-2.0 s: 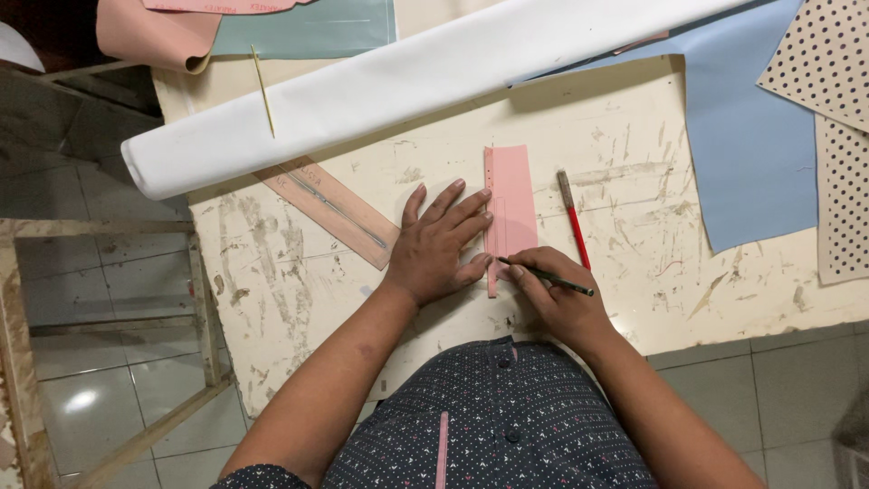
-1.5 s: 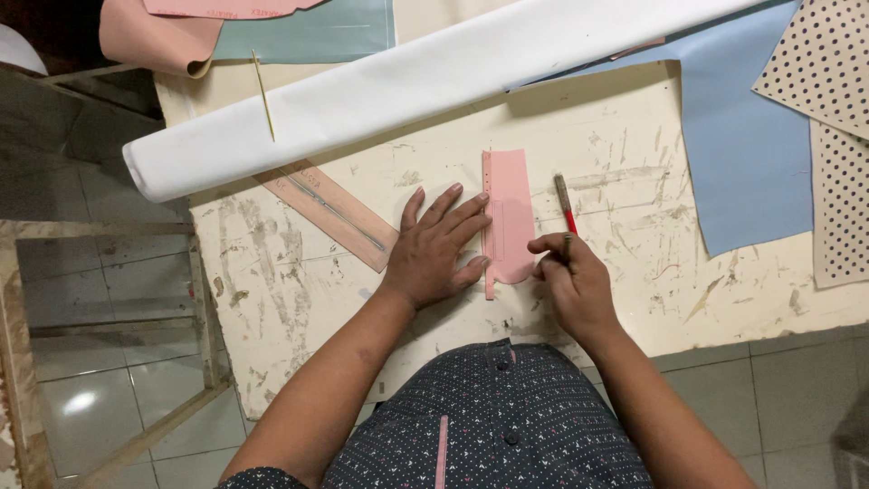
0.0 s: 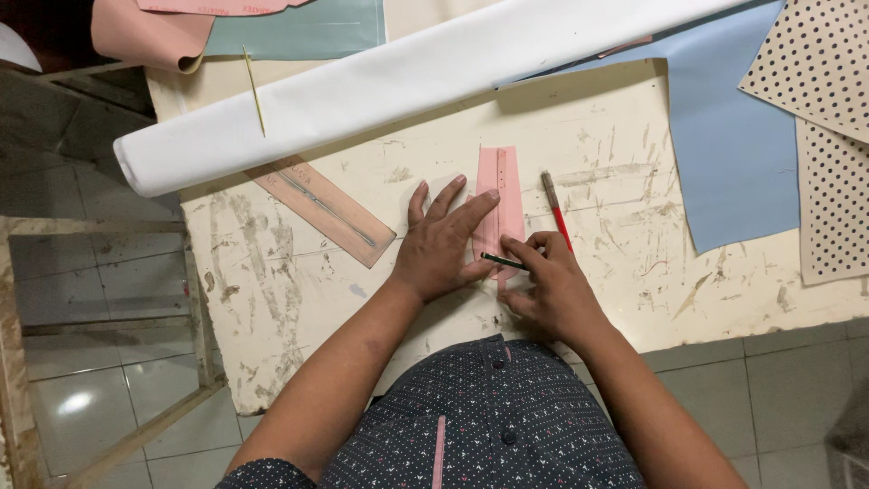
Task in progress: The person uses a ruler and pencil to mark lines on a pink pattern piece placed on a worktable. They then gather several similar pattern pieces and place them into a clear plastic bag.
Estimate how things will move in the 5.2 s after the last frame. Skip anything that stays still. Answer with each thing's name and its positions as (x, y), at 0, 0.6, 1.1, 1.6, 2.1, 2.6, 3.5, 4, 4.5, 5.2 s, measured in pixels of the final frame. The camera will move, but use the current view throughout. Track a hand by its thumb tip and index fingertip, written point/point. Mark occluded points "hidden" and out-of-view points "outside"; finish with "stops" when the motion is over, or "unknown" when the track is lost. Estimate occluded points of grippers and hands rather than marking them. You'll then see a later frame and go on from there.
pink rounded pattern piece: (501, 211) (501, 211) (488, 208) (484, 207) (473, 189) (513, 252) (557, 280) (557, 276) (556, 278) (563, 287)
long thin pink ruler strip: (501, 221) (513, 215) (509, 202) (500, 214) (526, 226) (550, 275) stops
black pencil: (506, 262) (507, 259) (522, 257) (518, 251) (539, 254) (586, 265) (593, 280) (586, 277) (584, 277) (631, 237)
left hand: (494, 269)/(495, 194) (490, 261)/(482, 188) (465, 240)/(470, 212) (480, 258)/(460, 240) (463, 229)/(457, 203) (473, 318)/(481, 280) (532, 323)/(540, 287) (530, 318)/(538, 283) stops
right hand: (505, 296)/(504, 239) (501, 286)/(516, 238) (529, 267)/(538, 249) (520, 267)/(521, 245) (528, 267)/(533, 258) (546, 301)/(553, 260) (556, 319)/(578, 261) (551, 312)/(575, 262) (551, 315)/(578, 261) (587, 284)/(611, 245)

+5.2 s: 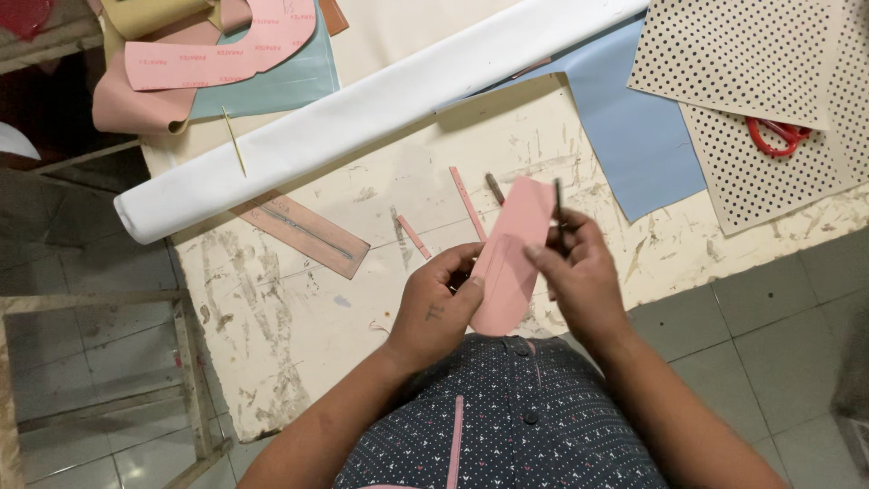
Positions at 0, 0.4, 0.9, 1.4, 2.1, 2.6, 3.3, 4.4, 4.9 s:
pink rounded pattern piece: (512, 257) (485, 223) (427, 234) (443, 222) stops
long thin pink ruler strip: (472, 217) (472, 217) (467, 217) (468, 210) (440, 207) (440, 202) stops
black pencil: (558, 206) (580, 218) (494, 263) (506, 243) (487, 238) (462, 273) stops
left hand: (481, 278)/(491, 251) (434, 254)/(437, 246) (419, 248)/(414, 234) (433, 236)/(419, 208) (446, 239)/(448, 211) (450, 248)/(443, 215) stops
right hand: (530, 250)/(547, 218) (541, 241)/(548, 237) (494, 280)/(505, 256) (502, 261)/(509, 259) (466, 269)/(469, 265) (460, 290)/(459, 252) (459, 291)/(457, 247) stops

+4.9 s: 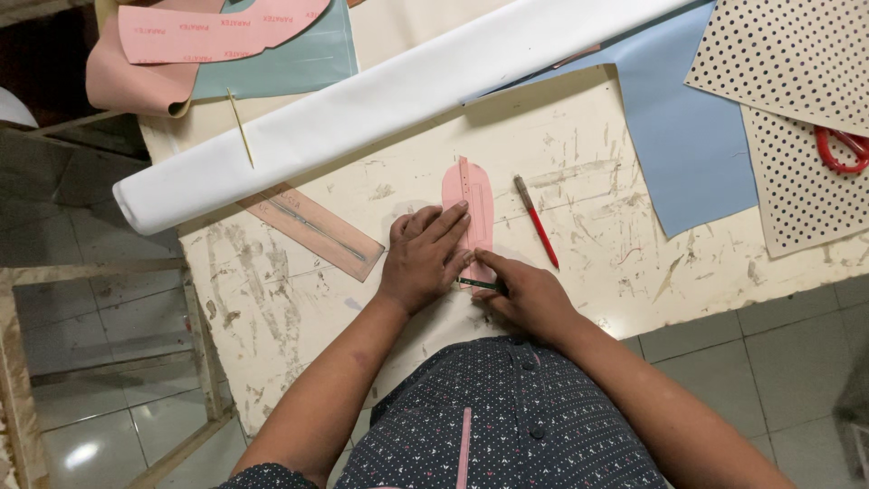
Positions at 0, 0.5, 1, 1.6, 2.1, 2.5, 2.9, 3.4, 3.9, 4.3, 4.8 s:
long thin pink ruler strip: (468, 223) (466, 220) (468, 216) (474, 208) (474, 206) (477, 207) (454, 219) (458, 208) (460, 199) (463, 203) (460, 195)
black pencil: (479, 284) (480, 281) (482, 258) (483, 243) (492, 239) (486, 247) (497, 269) (479, 279) (478, 268) (482, 282) (483, 283)
left hand: (469, 255)/(464, 218) (470, 256)/(459, 206) (470, 257)/(460, 202) (469, 251)/(464, 201) (459, 275)/(464, 228) (455, 272)/(460, 235) (457, 257)/(450, 223) (464, 262)/(459, 217) (461, 267)/(464, 220) (463, 270)/(461, 225) (468, 265)/(459, 215)
right hand: (476, 299)/(478, 250) (476, 296)/(478, 249) (481, 276)/(495, 236) (489, 261)/(500, 232) (489, 260)/(505, 255) (489, 264)/(504, 244) (492, 277)/(495, 263) (484, 285)/(480, 261) (478, 278)/(483, 248) (476, 290)/(479, 265) (476, 290)/(479, 261)

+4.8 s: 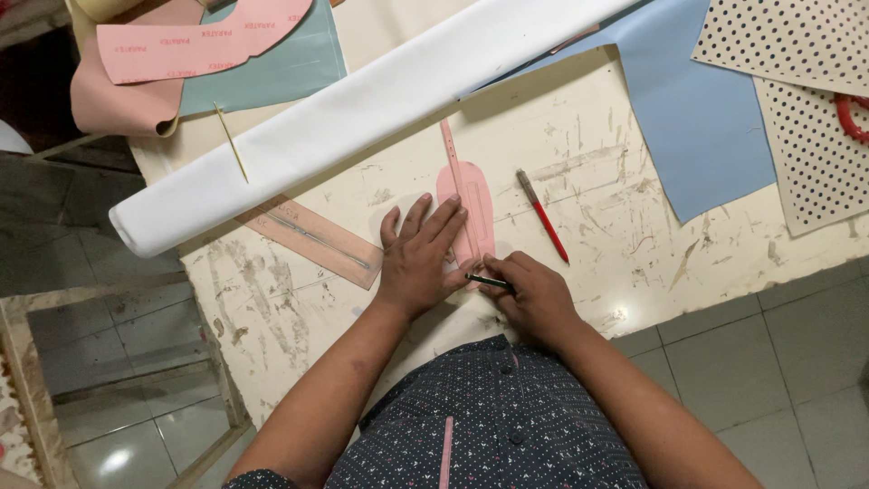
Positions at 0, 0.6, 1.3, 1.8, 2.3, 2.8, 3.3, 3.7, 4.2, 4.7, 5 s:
black pencil: (490, 281) (491, 282) (492, 282) (492, 282) (492, 282) (492, 282) (488, 277) (486, 276) (486, 276) (486, 276) (538, 243)
right hand: (483, 289)/(484, 260) (482, 289)/(485, 259) (482, 288)/(485, 259) (480, 289)/(485, 259) (481, 289)/(486, 259) (479, 289)/(486, 259) (481, 289)/(479, 248) (482, 289)/(478, 246) (482, 289)/(477, 247) (481, 291)/(479, 251) (515, 238)/(507, 234)

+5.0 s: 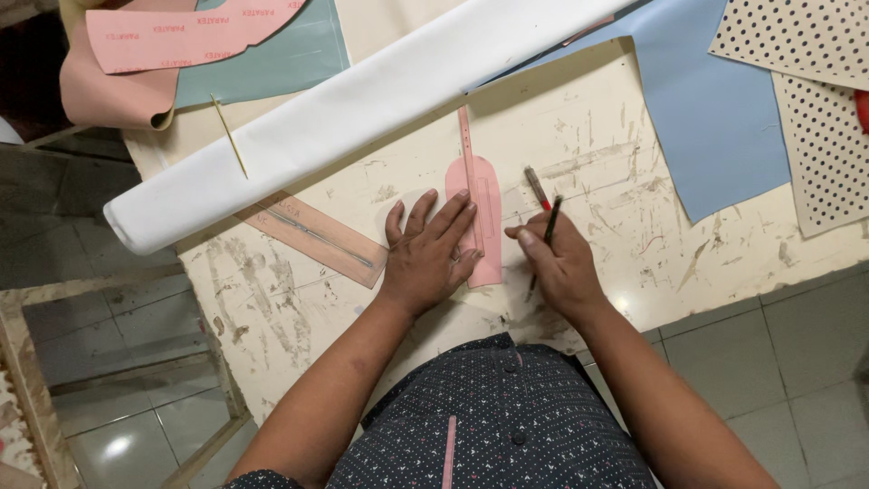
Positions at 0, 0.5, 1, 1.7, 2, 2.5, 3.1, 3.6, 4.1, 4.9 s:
pink rounded pattern piece: (478, 220) (478, 220) (478, 220) (478, 220) (478, 220) (478, 220) (478, 220) (472, 230) (484, 237) (461, 202)
long thin pink ruler strip: (471, 185) (472, 183) (472, 182) (471, 182) (471, 183) (472, 183) (464, 200) (480, 195) (585, 153) (578, 120)
black pencil: (546, 242) (529, 205) (524, 205) (525, 225) (530, 248) (531, 255) (498, 232) (495, 244) (623, 202) (621, 178)
left hand: (475, 254)/(471, 209) (476, 255)/(471, 206) (474, 254)/(471, 202) (471, 254)/(472, 202) (473, 255)/(471, 204) (474, 256)/(470, 205) (476, 266)/(461, 209) (482, 267)/(464, 211) (458, 244)/(479, 212) (448, 219)/(436, 197)
right hand: (523, 236)/(513, 233) (503, 201)/(499, 185) (498, 201)/(493, 186) (499, 222)/(495, 211) (505, 246)/(498, 233) (506, 253)/(500, 242) (484, 250)/(508, 215) (498, 252)/(504, 231) (615, 215)/(618, 200) (614, 172)/(624, 168)

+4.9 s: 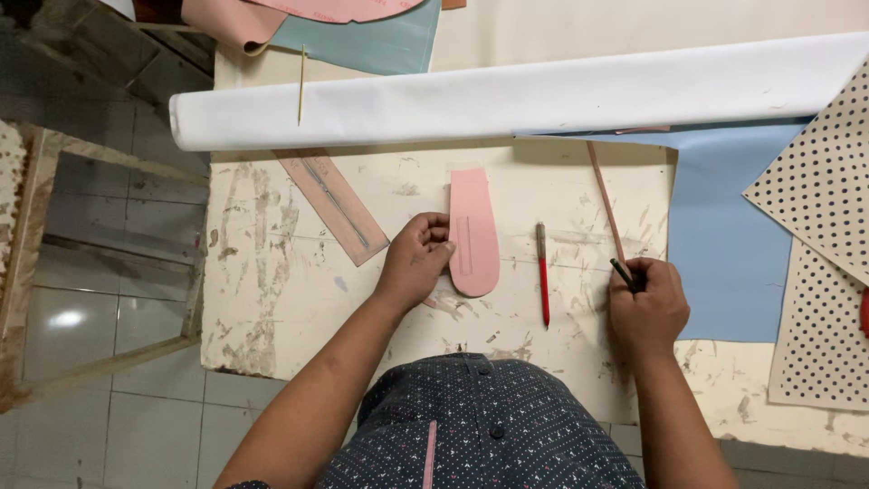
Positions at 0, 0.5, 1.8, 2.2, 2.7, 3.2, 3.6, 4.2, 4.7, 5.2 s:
long thin pink ruler strip: (607, 206) (604, 206) (603, 206) (603, 207) (605, 206) (605, 206) (600, 207) (545, 249) stops
black pencil: (625, 274) (624, 277) (622, 280) (622, 280) (623, 280) (622, 281) (624, 278) (588, 303) (570, 285) (484, 277)
left hand: (454, 241)/(454, 217) (452, 240)/(449, 221) (454, 241)/(451, 221) (454, 241)/(451, 221) (454, 241)/(451, 222) (455, 241)/(454, 222) (457, 243)/(457, 219) (438, 258)/(441, 230) (334, 316)/(329, 291) (246, 342)/(230, 312)
right hand: (620, 266)/(631, 267) (622, 269)/(632, 269) (624, 267)/(635, 269) (624, 266)/(635, 270) (624, 266)/(636, 270) (625, 266)/(637, 271) (618, 276)/(630, 273) (581, 307)/(599, 292) (565, 279)/(586, 260) (194, 319)/(157, 263)

